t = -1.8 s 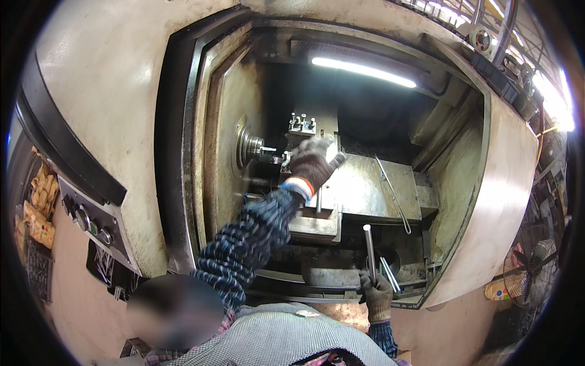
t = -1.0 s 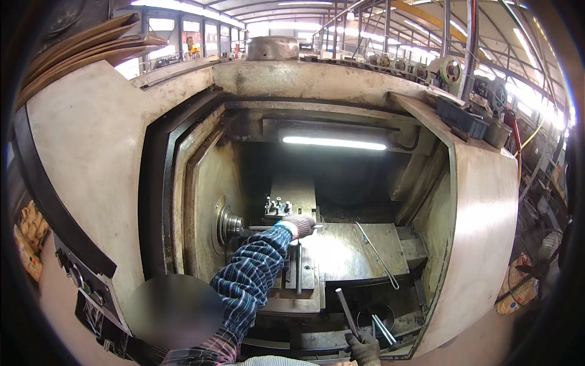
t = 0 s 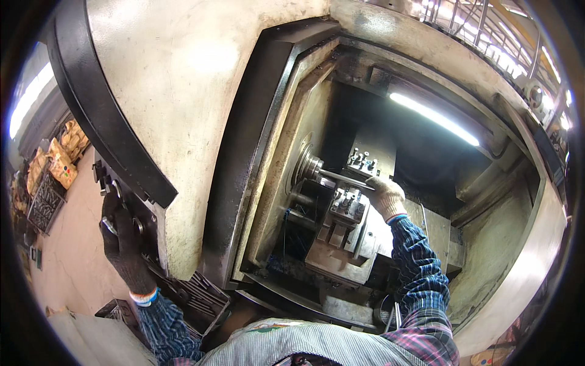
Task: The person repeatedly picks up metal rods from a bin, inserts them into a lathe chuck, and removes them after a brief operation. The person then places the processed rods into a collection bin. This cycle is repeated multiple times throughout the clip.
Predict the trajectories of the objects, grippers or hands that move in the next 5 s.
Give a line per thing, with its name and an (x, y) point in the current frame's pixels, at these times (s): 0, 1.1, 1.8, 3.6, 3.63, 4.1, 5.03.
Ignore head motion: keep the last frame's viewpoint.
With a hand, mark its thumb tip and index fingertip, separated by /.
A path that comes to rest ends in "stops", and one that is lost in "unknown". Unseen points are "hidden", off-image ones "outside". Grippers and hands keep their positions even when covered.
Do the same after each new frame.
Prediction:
steel rod with machined end: (109, 225) (108, 213) (147, 256) (104, 353) (101, 352) (104, 364) outside
steel rod: (346, 179) (322, 168) hidden hidden hidden hidden hidden
left hand: (111, 215)/(107, 199) (125, 211)/(118, 194) (168, 218)/(146, 196) unknown
right hand: (364, 189)/(368, 184) (317, 175)/(328, 170) (314, 230)/(315, 223) outside/(125, 360) (119, 365)/(122, 359) outside/(120, 365) outside

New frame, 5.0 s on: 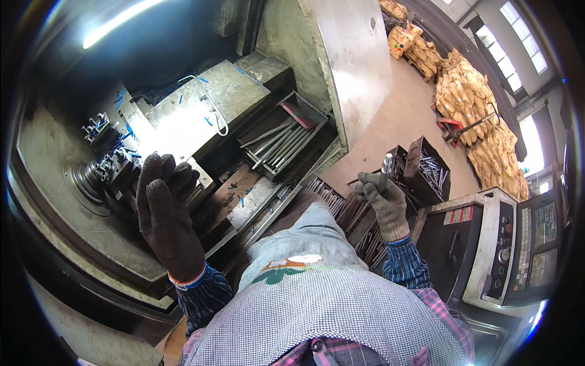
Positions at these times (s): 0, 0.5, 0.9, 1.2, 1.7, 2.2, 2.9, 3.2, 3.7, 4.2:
steel rod with machined end: (385, 174) (381, 157) (377, 170) (404, 193) (409, 172) (390, 152) (366, 175) (330, 163) (171, 130) (107, 164)
steel rod with machined end: hidden hidden hidden hidden (100, 171) (100, 171) (97, 174) (124, 155) hidden hidden
left hand: (147, 189)/(152, 158) (135, 211)/(136, 182) (144, 197)/(147, 168) (181, 171)/(186, 147) (138, 213)/(137, 184) (145, 161)/(138, 139) (111, 171)/(106, 171) (149, 135)/(145, 134) (119, 154)/(94, 135) unknown
right hand: (367, 187)/(364, 177) (362, 172)/(359, 163) (364, 184)/(361, 171) (387, 204)/(384, 195) (385, 184)/(382, 173) (366, 163)/(362, 150) (346, 185)/(346, 175) (318, 177)/(314, 165) (191, 139)/(192, 134) (120, 152)/(122, 149)

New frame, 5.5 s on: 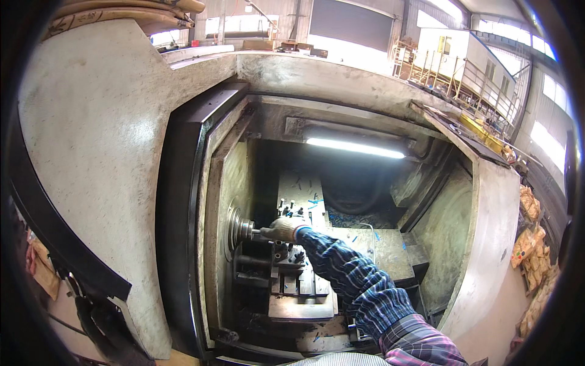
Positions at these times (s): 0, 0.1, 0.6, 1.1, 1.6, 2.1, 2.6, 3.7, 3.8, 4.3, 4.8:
left hand: (95, 315)/(78, 296) (95, 315)/(78, 297) (107, 315)/(90, 304) (98, 306)/(81, 296) (209, 333)/(196, 313) (412, 325)/(424, 304) (468, 310)/(477, 300) (458, 292)/(465, 281) (456, 292)/(463, 280) (458, 292)/(465, 281) (460, 297)/(467, 286)
right hand: (263, 232)/(275, 232) (252, 241)/(260, 231) (262, 249)/(260, 234) (262, 242)/(268, 218) (387, 349)/(395, 336) outside outside outside outside outside outside

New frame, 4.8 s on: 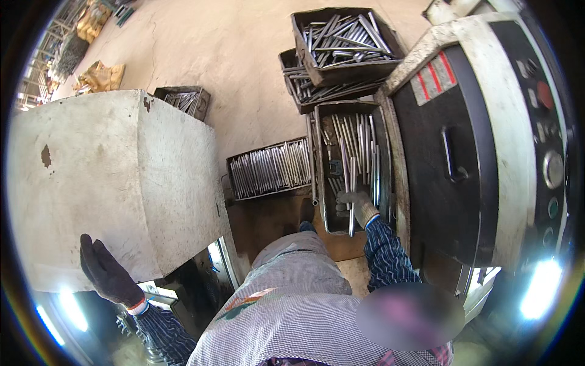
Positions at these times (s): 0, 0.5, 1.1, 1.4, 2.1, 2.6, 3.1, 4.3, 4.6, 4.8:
steel rod: hidden hidden hidden hidden hidden hidden (525, 249) (525, 249) (508, 225) (509, 220)
plain steel rod: (353, 188) (384, 221) (446, 316) (464, 320) (478, 280) (488, 274) (493, 263) (490, 284) stops
plain steel rod: (352, 209) (383, 251) (426, 332) (449, 330) (472, 287) (479, 284) (484, 273) (494, 309) stops
plain steel rod: (352, 218) (382, 242) (411, 316) (426, 320) (454, 285) (468, 277) (474, 265) (461, 311) (417, 327) (409, 325)
left hand: (95, 244)/(84, 236) (99, 235)/(86, 225) (302, 264)/(306, 245) (453, 281)/(463, 269) (501, 300)/(513, 290) (500, 299)/(512, 289) (496, 294)/(510, 285) (515, 272)/(520, 264) (508, 219)/(509, 209) (501, 224)/(501, 219)
right hand: (343, 196)/(340, 196) (362, 262)/(363, 252) (409, 329)/(412, 321) (435, 326)/(435, 319) (464, 284)/(460, 284) (481, 275)/(477, 274) (484, 267)/(484, 266) (469, 321)/(472, 313) (422, 332)/(422, 329) (415, 331)/(413, 328)

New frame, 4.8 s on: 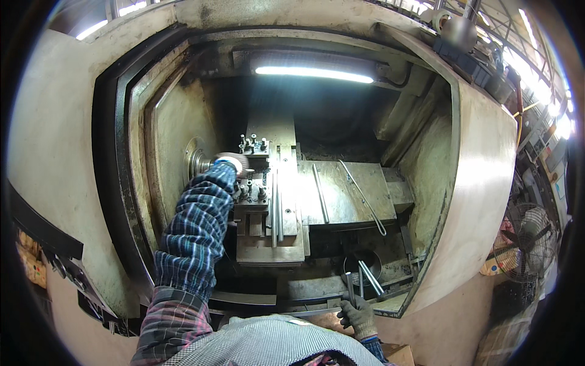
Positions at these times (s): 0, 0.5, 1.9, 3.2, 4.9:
steel rod: (229, 168) (277, 135) (78, 304) (74, 309) hidden
plain steel rod: (351, 291) (328, 237) (254, 171) (223, 173) hidden
long wire hook with loop handle: (363, 197) (363, 197) hidden (349, 174) hidden
left hand: (239, 174)/(237, 172) (289, 151)/(285, 127) (78, 283)/(63, 275) (75, 296)/(65, 283) unknown
right hand: (342, 302)/(343, 298) (331, 246)/(328, 241) (267, 173)/(272, 172) (341, 181)/(352, 183) outside

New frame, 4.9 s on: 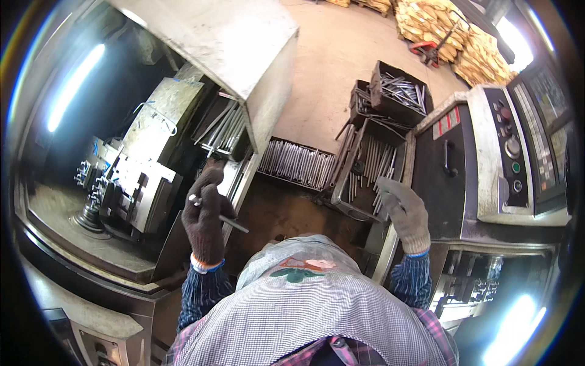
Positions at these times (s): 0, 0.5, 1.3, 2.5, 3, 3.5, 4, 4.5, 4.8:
steel rod with machined end: hidden hidden hidden hidden hidden (70, 207) (70, 207) (96, 205) (105, 189)
steel rod: (220, 215) (179, 205) (194, 162) (161, 159) (167, 156) (126, 172) (155, 179) (202, 148) (237, 140)
left hand: (208, 187)/(215, 173) (147, 197)/(159, 175) (167, 160)/(161, 167) (139, 216)/(137, 212) (139, 236)/(137, 232) (138, 243)/(136, 237) (115, 199)/(116, 196) (97, 194)/(95, 198) (109, 192)/(107, 194)
right hand: (387, 196)/(386, 181) (269, 170)/(263, 154) (221, 163)/(219, 164) (173, 160)/(185, 161) (180, 154)/(189, 152) (141, 169)/(147, 162) (170, 179)/(174, 171) (227, 162)/(227, 159) (250, 166)/(246, 160)

